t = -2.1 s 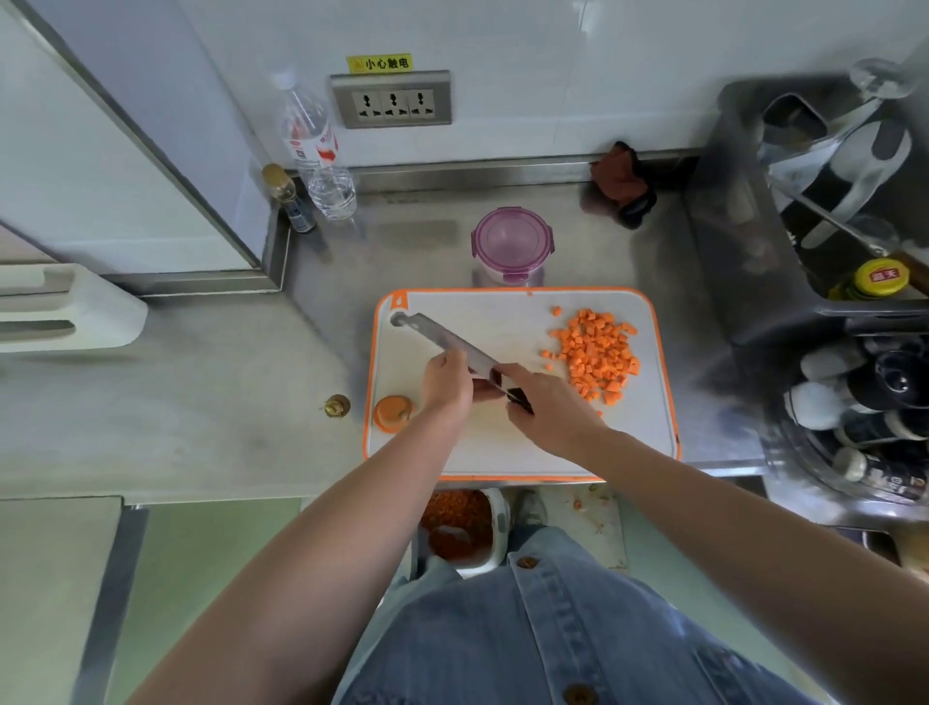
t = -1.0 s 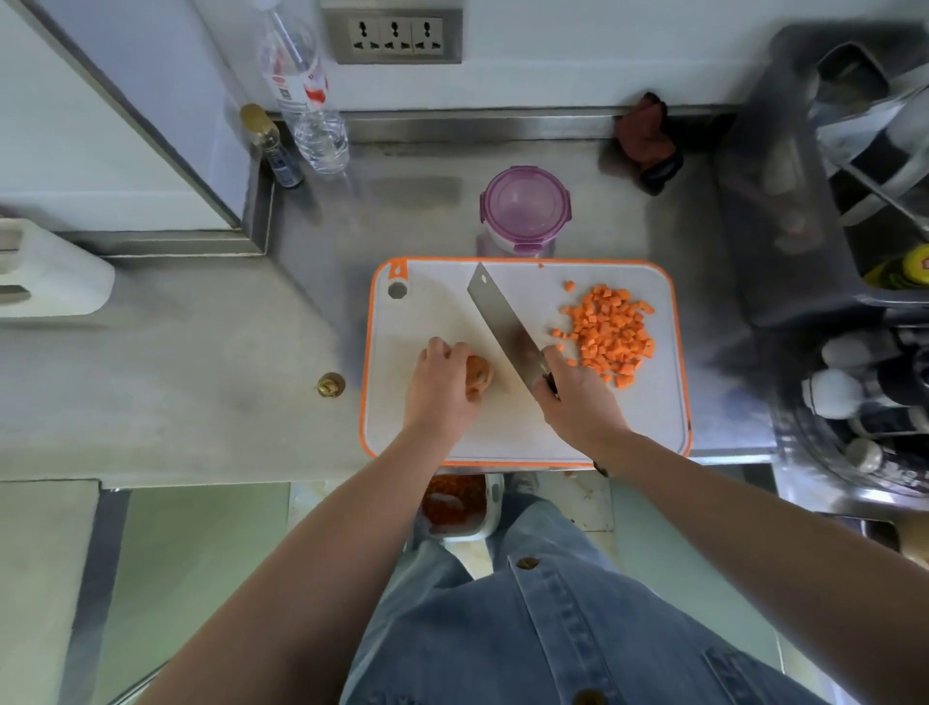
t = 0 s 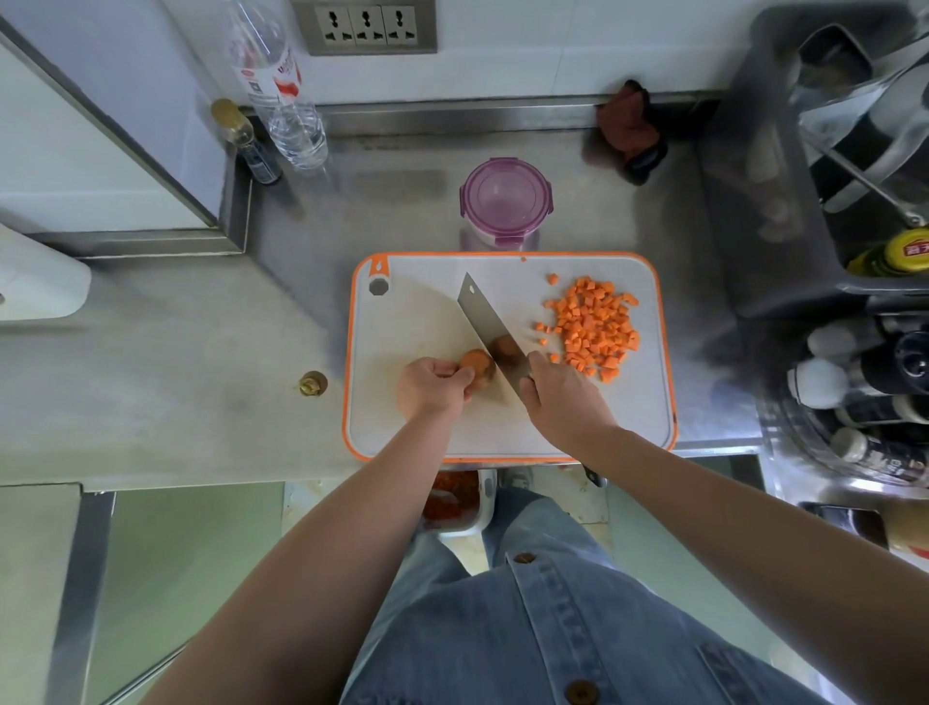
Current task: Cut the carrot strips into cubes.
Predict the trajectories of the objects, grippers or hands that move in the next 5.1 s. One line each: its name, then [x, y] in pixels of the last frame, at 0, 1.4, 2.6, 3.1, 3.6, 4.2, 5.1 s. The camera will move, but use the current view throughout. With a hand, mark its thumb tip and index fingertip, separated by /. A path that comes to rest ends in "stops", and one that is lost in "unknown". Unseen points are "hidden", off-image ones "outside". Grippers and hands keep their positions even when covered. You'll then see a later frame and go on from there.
kitchen cleaver with black handle: [502, 347] [477, 338] [484, 339] [476, 340] [482, 332] [476, 346] [478, 340]
right hand: [528, 373]/[532, 375] [506, 373]/[502, 356] [509, 372]/[506, 359] [499, 381]/[496, 347] [505, 360]/[505, 350] [502, 383]/[496, 352] [500, 367]/[496, 348]

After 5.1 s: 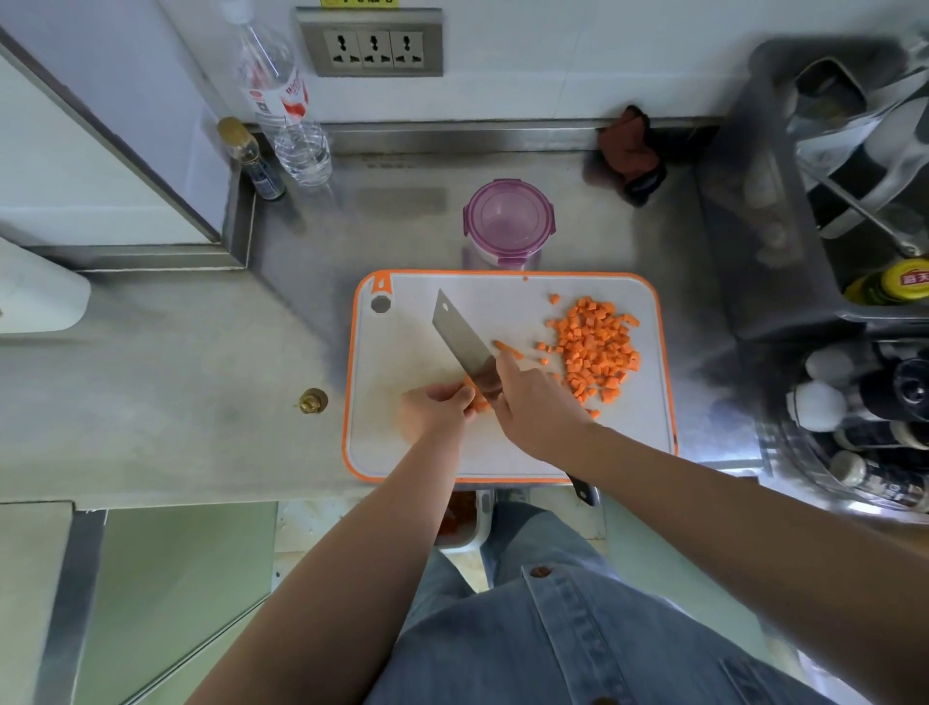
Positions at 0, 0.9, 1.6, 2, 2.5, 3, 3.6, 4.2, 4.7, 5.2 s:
kitchen cleaver with black handle: [480, 360] [470, 363] [489, 348] [489, 365] [492, 373] [479, 372] [495, 364] [489, 368] [504, 370] [499, 369]
carrot piece: [475, 397] [473, 397] [476, 395] [470, 390] [470, 392] [453, 394] [464, 392] [471, 393] stops
left hand: [470, 389]/[468, 388] [469, 389]/[467, 384] [460, 370]/[464, 393] [474, 392]/[474, 402] [449, 377]/[444, 371] [448, 386]/[446, 383] [475, 389]/[463, 390] [478, 386]/[467, 393] [480, 380]/[465, 389] [485, 382]/[473, 396]
right hand: [503, 388]/[498, 368] [495, 406]/[489, 379] [508, 379]/[505, 366] [512, 394]/[506, 367] [513, 399]/[512, 383] [504, 402]/[500, 375] [523, 392]/[519, 370] [517, 396]/[512, 377] [537, 396]/[531, 382] [523, 403]/[519, 379]

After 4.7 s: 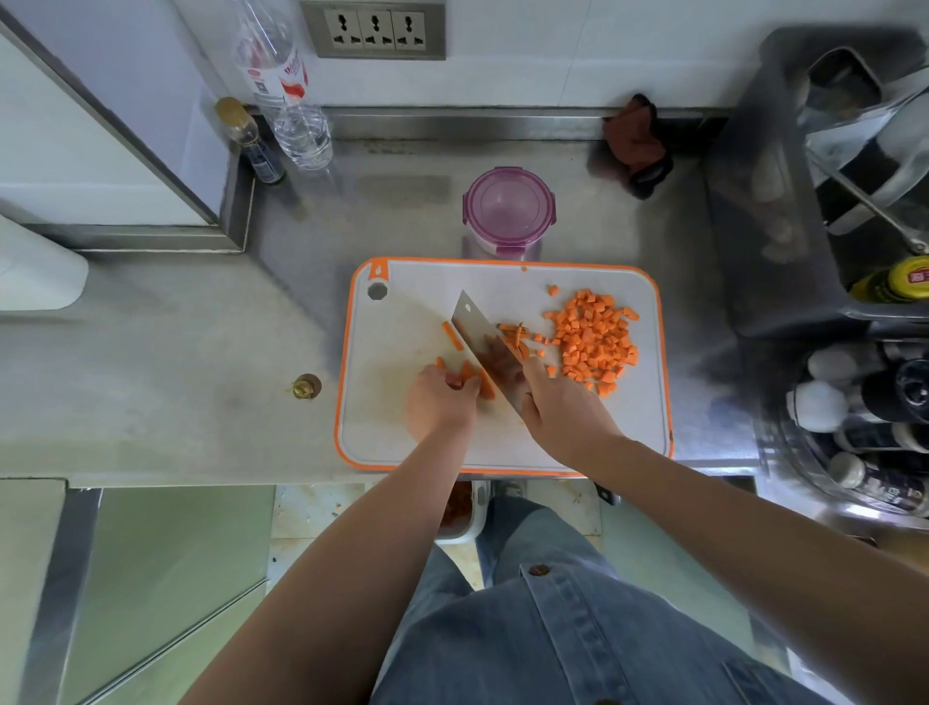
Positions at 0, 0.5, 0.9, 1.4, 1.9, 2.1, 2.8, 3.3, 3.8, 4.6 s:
kitchen cleaver with black handle: [498, 360] [493, 359] [491, 357] [484, 350] [497, 345] [482, 349] [475, 348] [493, 330] [463, 359] [479, 331]
carrot piece: [472, 379] [469, 380] [469, 381] [469, 380] [474, 379] [469, 378] [463, 376] [448, 373] [439, 363] [448, 362]
left hand: [475, 370]/[460, 380] [480, 373]/[468, 386] [480, 374]/[469, 388] [477, 376]/[472, 387] [469, 366]/[471, 401] [468, 370]/[469, 390] [470, 372]/[471, 383] [463, 362]/[452, 380] [437, 353]/[439, 369] [439, 349]/[437, 383]
right hand: [531, 388]/[526, 373] [517, 394]/[514, 370] [510, 395]/[510, 380] [501, 397]/[499, 373] [515, 377]/[513, 363] [499, 387]/[500, 367] [496, 397]/[494, 376] [507, 364]/[509, 353] [483, 391]/[484, 367] [496, 366]/[499, 354]

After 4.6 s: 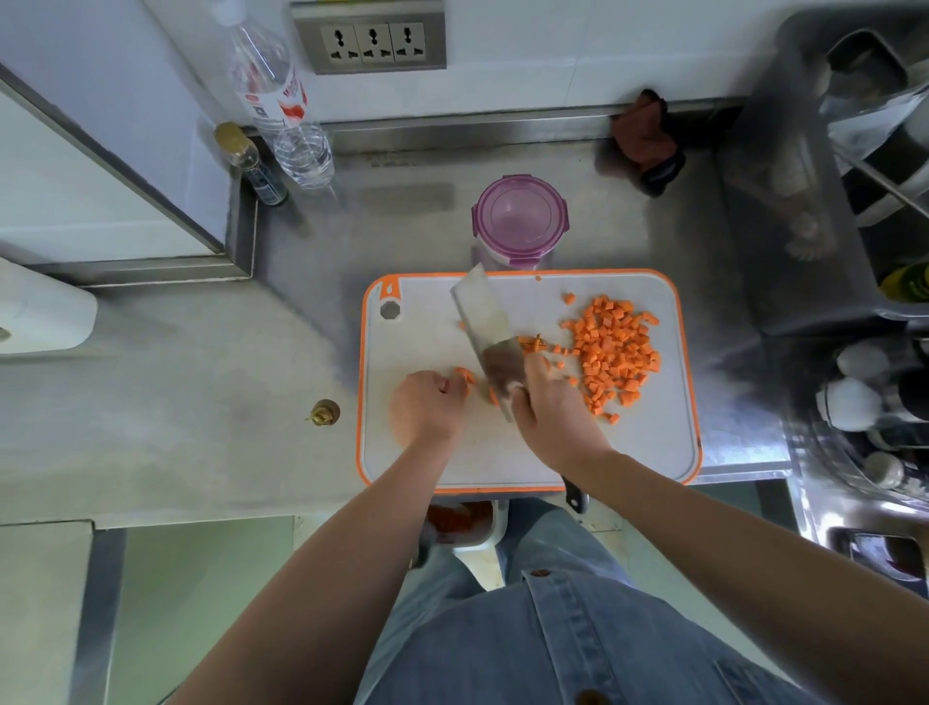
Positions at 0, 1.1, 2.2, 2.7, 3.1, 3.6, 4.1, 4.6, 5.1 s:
kitchen cleaver with black handle: [498, 349] [570, 362] [571, 364] [576, 363] [530, 364] [502, 389] stops
carrot piece: [466, 379] [521, 403] [516, 403] [516, 395] [444, 374] [433, 387] [468, 396] stops
left hand: [456, 367]/[456, 401] [502, 420]/[520, 390] [491, 395]/[493, 384] [492, 384]/[495, 370] [433, 373]/[425, 366] [424, 393]/[417, 384] [469, 422]/[452, 385] [447, 405]/[447, 397] [446, 403]/[445, 394]
right hand: [518, 385]/[520, 371] [579, 389]/[580, 384] [575, 388]/[581, 387] [582, 391]/[587, 384] [547, 390]/[545, 379] [526, 418]/[524, 386] [534, 411]/[531, 371] [538, 412]/[537, 394] [532, 411]/[529, 386]

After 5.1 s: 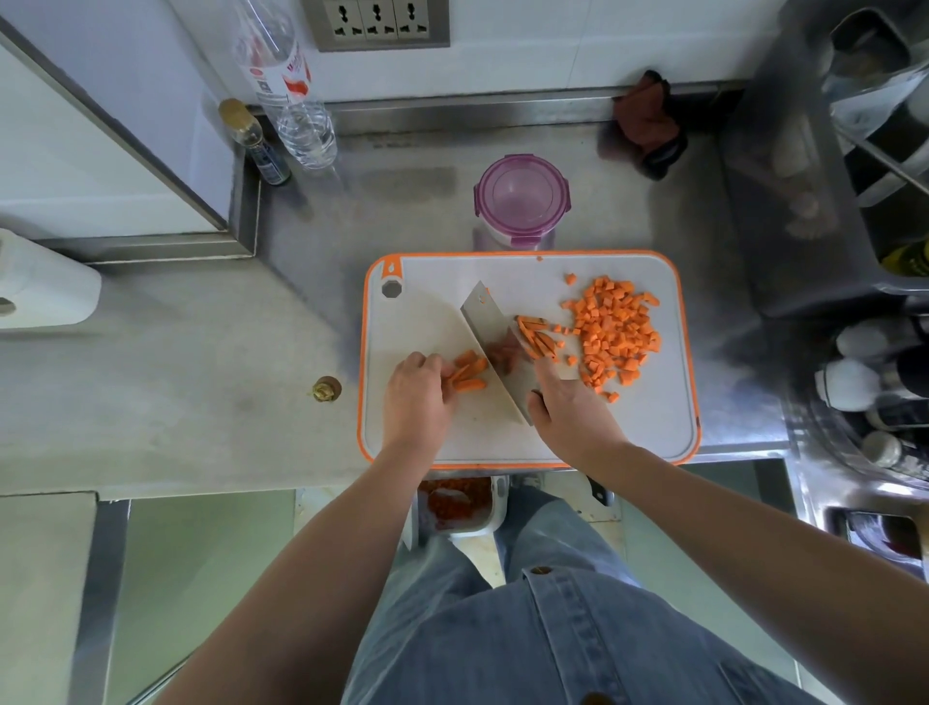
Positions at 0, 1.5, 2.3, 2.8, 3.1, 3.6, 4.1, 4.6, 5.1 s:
kitchen cleaver with black handle: [507, 360] [483, 349] [484, 352] [485, 334] [473, 345] [471, 339] [467, 347] stops
left hand: [447, 380]/[446, 372] [469, 375]/[467, 363] [468, 375]/[467, 366] [469, 373]/[464, 365] [469, 375]/[468, 370] [464, 376]/[463, 367] [465, 372]/[462, 369] [461, 374]/[461, 375] [462, 383]/[455, 378]
right hand: [532, 388]/[530, 364] [509, 391]/[507, 351] [512, 395]/[509, 358] [506, 369]/[505, 340] [504, 382]/[497, 354] [498, 379]/[497, 360] [497, 385]/[490, 354] [493, 387]/[488, 359] [491, 386]/[485, 362]

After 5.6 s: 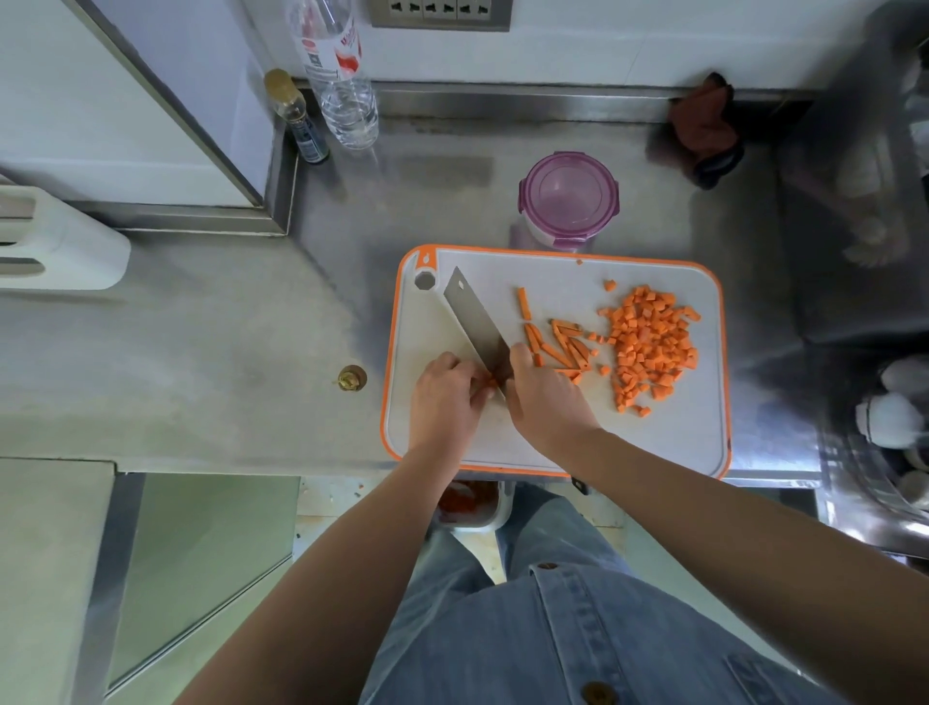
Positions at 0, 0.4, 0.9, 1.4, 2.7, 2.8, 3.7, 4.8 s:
kitchen cleaver with black handle: [488, 339] [487, 350] [480, 344] [481, 356] [642, 319] [641, 316] [641, 309] [670, 317]
carrot piece: [489, 382] [487, 388] [485, 387] [481, 394] hidden hidden [498, 362] [498, 362]
bunch of carrot strips: [562, 347] [562, 347] [562, 347] [562, 347] [567, 355] [569, 355] [587, 350] [592, 357]
left hand: [487, 387]/[482, 382] [486, 388]/[476, 382] [486, 389]/[477, 385] [478, 391]/[475, 392] [533, 357]/[546, 335] [530, 359]/[547, 332] [568, 359]/[575, 329] [599, 369]/[578, 330]
right hand: [512, 379]/[513, 363] [514, 387]/[511, 363] [507, 383]/[508, 365] [511, 394]/[507, 375] [648, 351]/[648, 349] [646, 347]/[645, 344] [643, 336]/[648, 336] [672, 346]/[674, 342]

